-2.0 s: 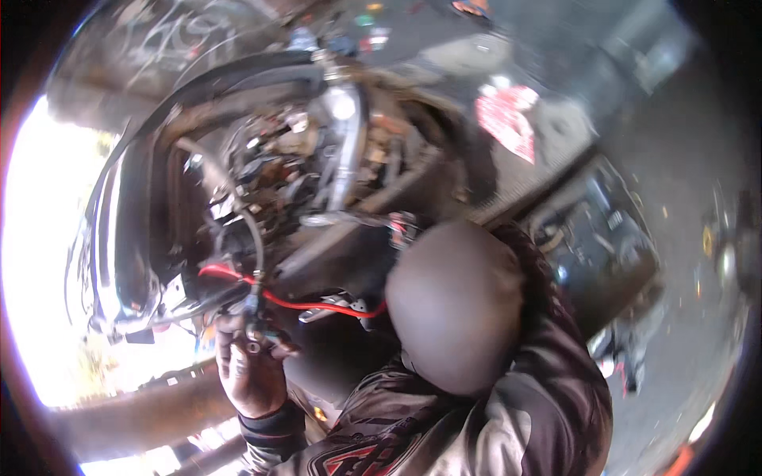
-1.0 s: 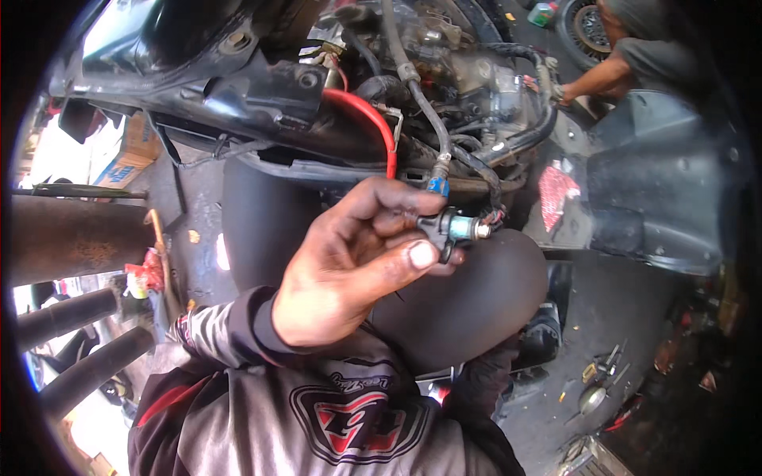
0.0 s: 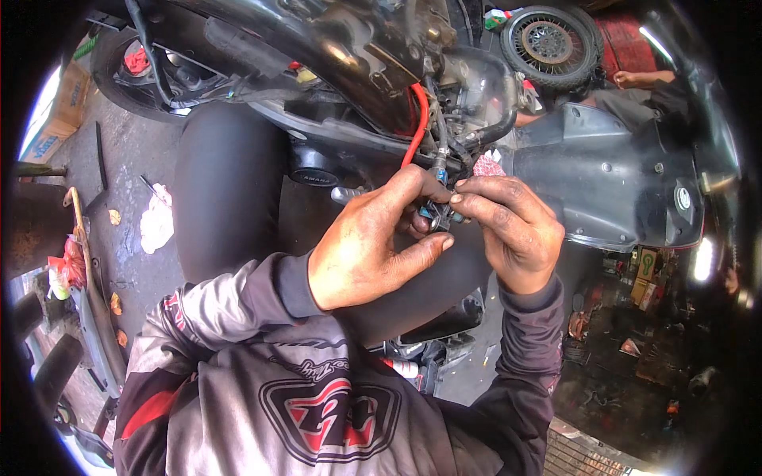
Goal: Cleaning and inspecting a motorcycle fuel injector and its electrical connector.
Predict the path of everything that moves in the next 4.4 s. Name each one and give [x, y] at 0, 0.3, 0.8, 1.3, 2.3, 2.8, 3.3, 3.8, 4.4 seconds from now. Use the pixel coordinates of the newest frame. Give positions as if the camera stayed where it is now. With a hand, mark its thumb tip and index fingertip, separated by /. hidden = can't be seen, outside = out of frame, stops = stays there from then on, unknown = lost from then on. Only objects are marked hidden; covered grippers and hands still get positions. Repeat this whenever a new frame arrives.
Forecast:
teal and black fuel injector: [443, 215] [440, 206] [429, 186] [422, 187] [419, 185] [413, 195] [399, 203] [410, 219] [406, 222]
grey fuel hose with blue connector: [433, 107] [435, 103] [426, 58] [430, 59] [433, 61] [428, 63] [433, 63] [430, 72] [440, 128]
small metal retaining clip: hidden [451, 188] [435, 163] [423, 170] [421, 166] [409, 184] [396, 190] [416, 216] [420, 220]
left hand: [443, 242]/[446, 200] [434, 227]/[436, 180] [415, 198]/[417, 153] [406, 195]/[411, 153] [397, 191]/[396, 154] [397, 207]/[388, 163] [386, 218]/[376, 167] [391, 243]/[394, 199] [395, 249]/[396, 201]
right hand: [475, 213]/[463, 197] [472, 194]/[462, 176] [464, 152]/[451, 140] [447, 168]/[441, 154] [407, 205]/[435, 147] [409, 213]/[421, 166] [456, 159]/[431, 196] [464, 193]/[379, 218] [455, 213]/[377, 203]

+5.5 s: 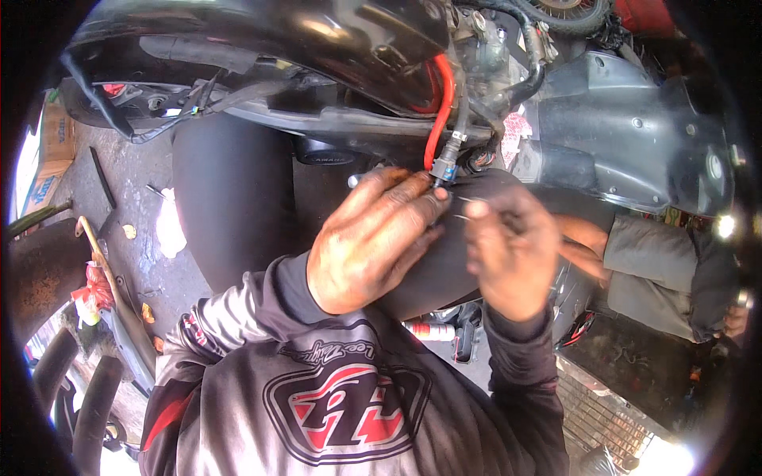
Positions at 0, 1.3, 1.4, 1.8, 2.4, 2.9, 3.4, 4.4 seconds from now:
teal and black fuel injector: hidden [426, 208] [424, 209] [426, 215] [426, 209] [435, 188] [408, 188] [400, 173]
grey fuel hose with blue connector: [461, 95] [458, 115] [458, 115] [460, 113] [460, 101] [454, 19] [477, 61] [505, 51]
small metal retaining clip: [462, 217] [444, 199] [442, 200] [447, 211] [439, 202] [443, 181] hidden hidden
left hand: [422, 231]/[432, 198] [421, 242]/[422, 175] [417, 239]/[419, 174] [422, 246]/[422, 188] [420, 241]/[411, 181] [417, 214]/[413, 147] [388, 208]/[396, 155] [396, 203]/[396, 123]
right hand: [485, 205]/[492, 220] [478, 244]/[455, 206] [469, 239]/[449, 204] [454, 223]/[446, 181] [454, 199]/[445, 185] [466, 196]/[477, 179] [548, 246]/[549, 235] [363, 241]/[371, 233]

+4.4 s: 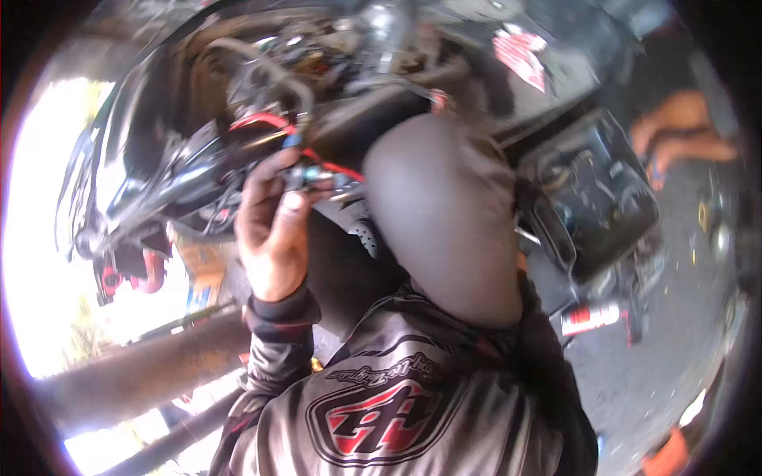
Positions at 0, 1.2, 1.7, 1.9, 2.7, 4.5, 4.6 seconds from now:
teal and black fuel injector: [305, 177] [333, 173] [338, 178] [334, 177] [315, 177] [247, 152] [247, 155]
grey fuel hose with blue connector: [276, 71] [261, 90] [265, 87] [262, 89] [298, 74] [242, 61] [245, 64]
yellow-handled screwdriver: hidden [437, 136] [438, 116] [449, 98] [600, 89] hidden hidden
left hand: [296, 197]/[289, 154] [343, 193]/[330, 150] [352, 197]/[334, 157] [345, 195]/[329, 154] [304, 202]/[290, 152] [255, 167]/[231, 137] [252, 169]/[231, 141]
right hand: [490, 245]/[498, 234] [450, 157]/[348, 143] [415, 165]/[346, 151] [418, 140]/[349, 140] [561, 89]/[565, 85] [568, 159]/[573, 143] [570, 153]/[576, 137]

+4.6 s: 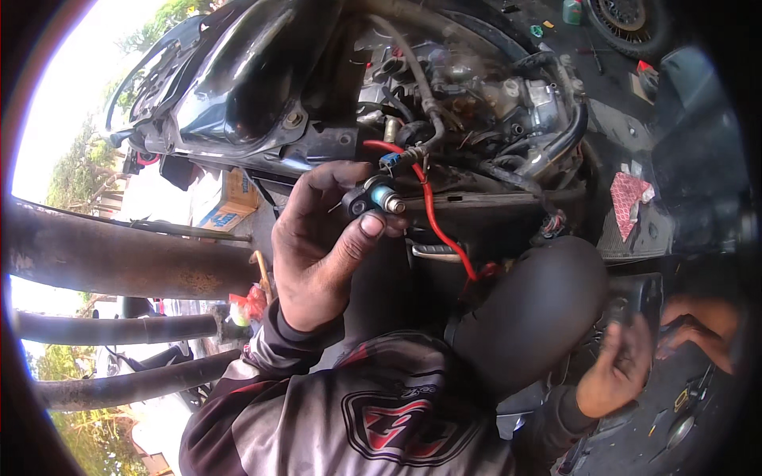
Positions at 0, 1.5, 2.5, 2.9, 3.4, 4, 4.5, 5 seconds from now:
teal and black fuel injector: [377, 196] [397, 231] [405, 227] [528, 42] [554, 15] outside [597, 47] [551, 50]
grey fuel hose with blue connector: [425, 95] [408, 107] [389, 104] [449, 88] [495, 81] [517, 39] outside outside
left hand: [379, 220]/[365, 164] [384, 252]/[375, 207] [393, 245]/[370, 191] [497, 1]/[479, 7] [529, 63]/[525, 72] [501, 86]/[510, 50] outside outside
right hand: [614, 325]/[626, 313] [427, 221]/[418, 195] [446, 225]/[429, 183] [560, 46]/[548, 6] [570, 8]/[554, 8] outside [617, 49]/[603, 44] [564, 57]/[556, 53]

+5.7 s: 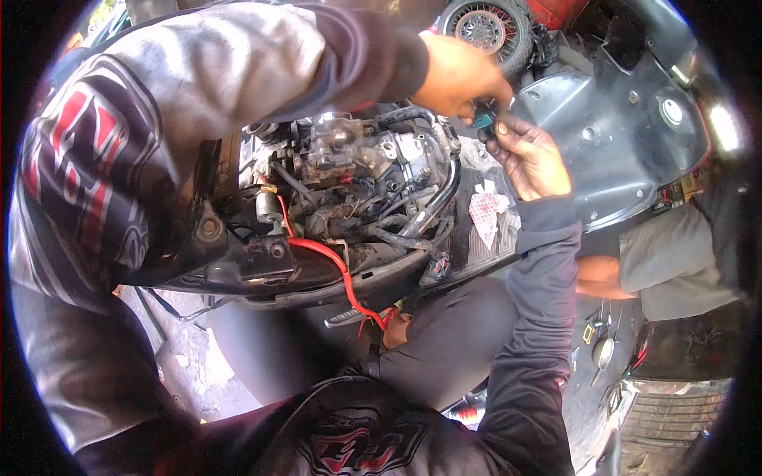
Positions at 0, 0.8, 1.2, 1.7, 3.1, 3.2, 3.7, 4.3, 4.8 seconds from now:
teal and black fuel injector: [483, 115] [496, 98] [495, 100] [499, 100] [500, 107] [499, 107] [496, 113] [484, 114] [482, 115]
grey fuel hose with blue connector: [393, 61] [344, 93] hidden hidden hidden hidden hidden [372, 113] [373, 109]
left hand: [462, 115]/[503, 103] [472, 108]/[480, 93] [471, 101]/[503, 85] [472, 98]/[506, 87] [472, 99]/[509, 92] [471, 98]/[508, 94] [468, 101]/[502, 98] [461, 113]/[491, 102] [387, 107]/[397, 97]
right hand: [502, 129]/[491, 116] [507, 115]/[513, 95] [507, 112]/[513, 97] [509, 114]/[516, 93] [517, 118]/[519, 102] [518, 117]/[519, 101] [524, 113]/[515, 103] [499, 130]/[504, 112] [497, 125]/[501, 109]

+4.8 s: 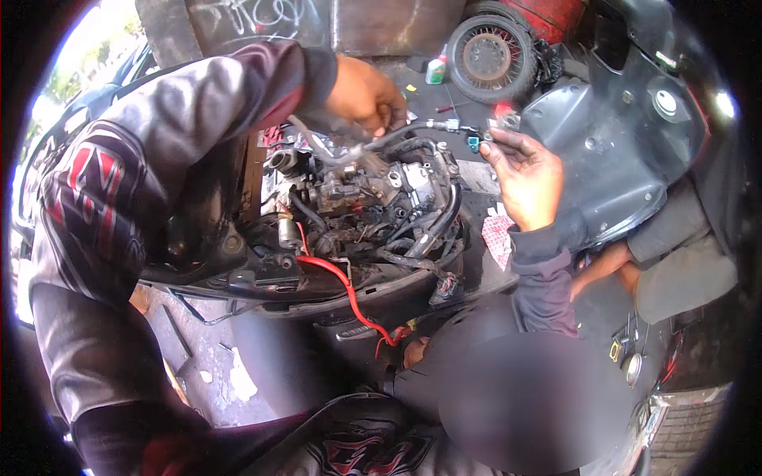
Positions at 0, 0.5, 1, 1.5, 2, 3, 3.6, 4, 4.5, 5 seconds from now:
teal and black fuel injector: [474, 139] [455, 124] [437, 122] [440, 125] [407, 156] [399, 164] [403, 166] [396, 169] stops
grey fuel hose with blue connector: [375, 143] [361, 117] [363, 111] [355, 119] [359, 128] [297, 141] hidden hidden hidden hidden
left hand: [386, 140]/[396, 130] [366, 111]/[368, 106] [357, 122]/[357, 117] [358, 123]/[370, 111] [335, 141]/[351, 128] [392, 161]/[405, 155] [388, 169]/[400, 159] [384, 170]/[400, 160] [385, 177]/[403, 164] [368, 173]/[395, 155]
right hand: [488, 147]/[491, 131] [461, 130]/[471, 125] [442, 136]/[451, 132] [446, 136]/[454, 133] [411, 164]/[420, 161] [403, 173]/[414, 169] [409, 179]/[410, 172] [407, 178]/[407, 173] [409, 182]/[406, 178] [406, 185]/[401, 178]

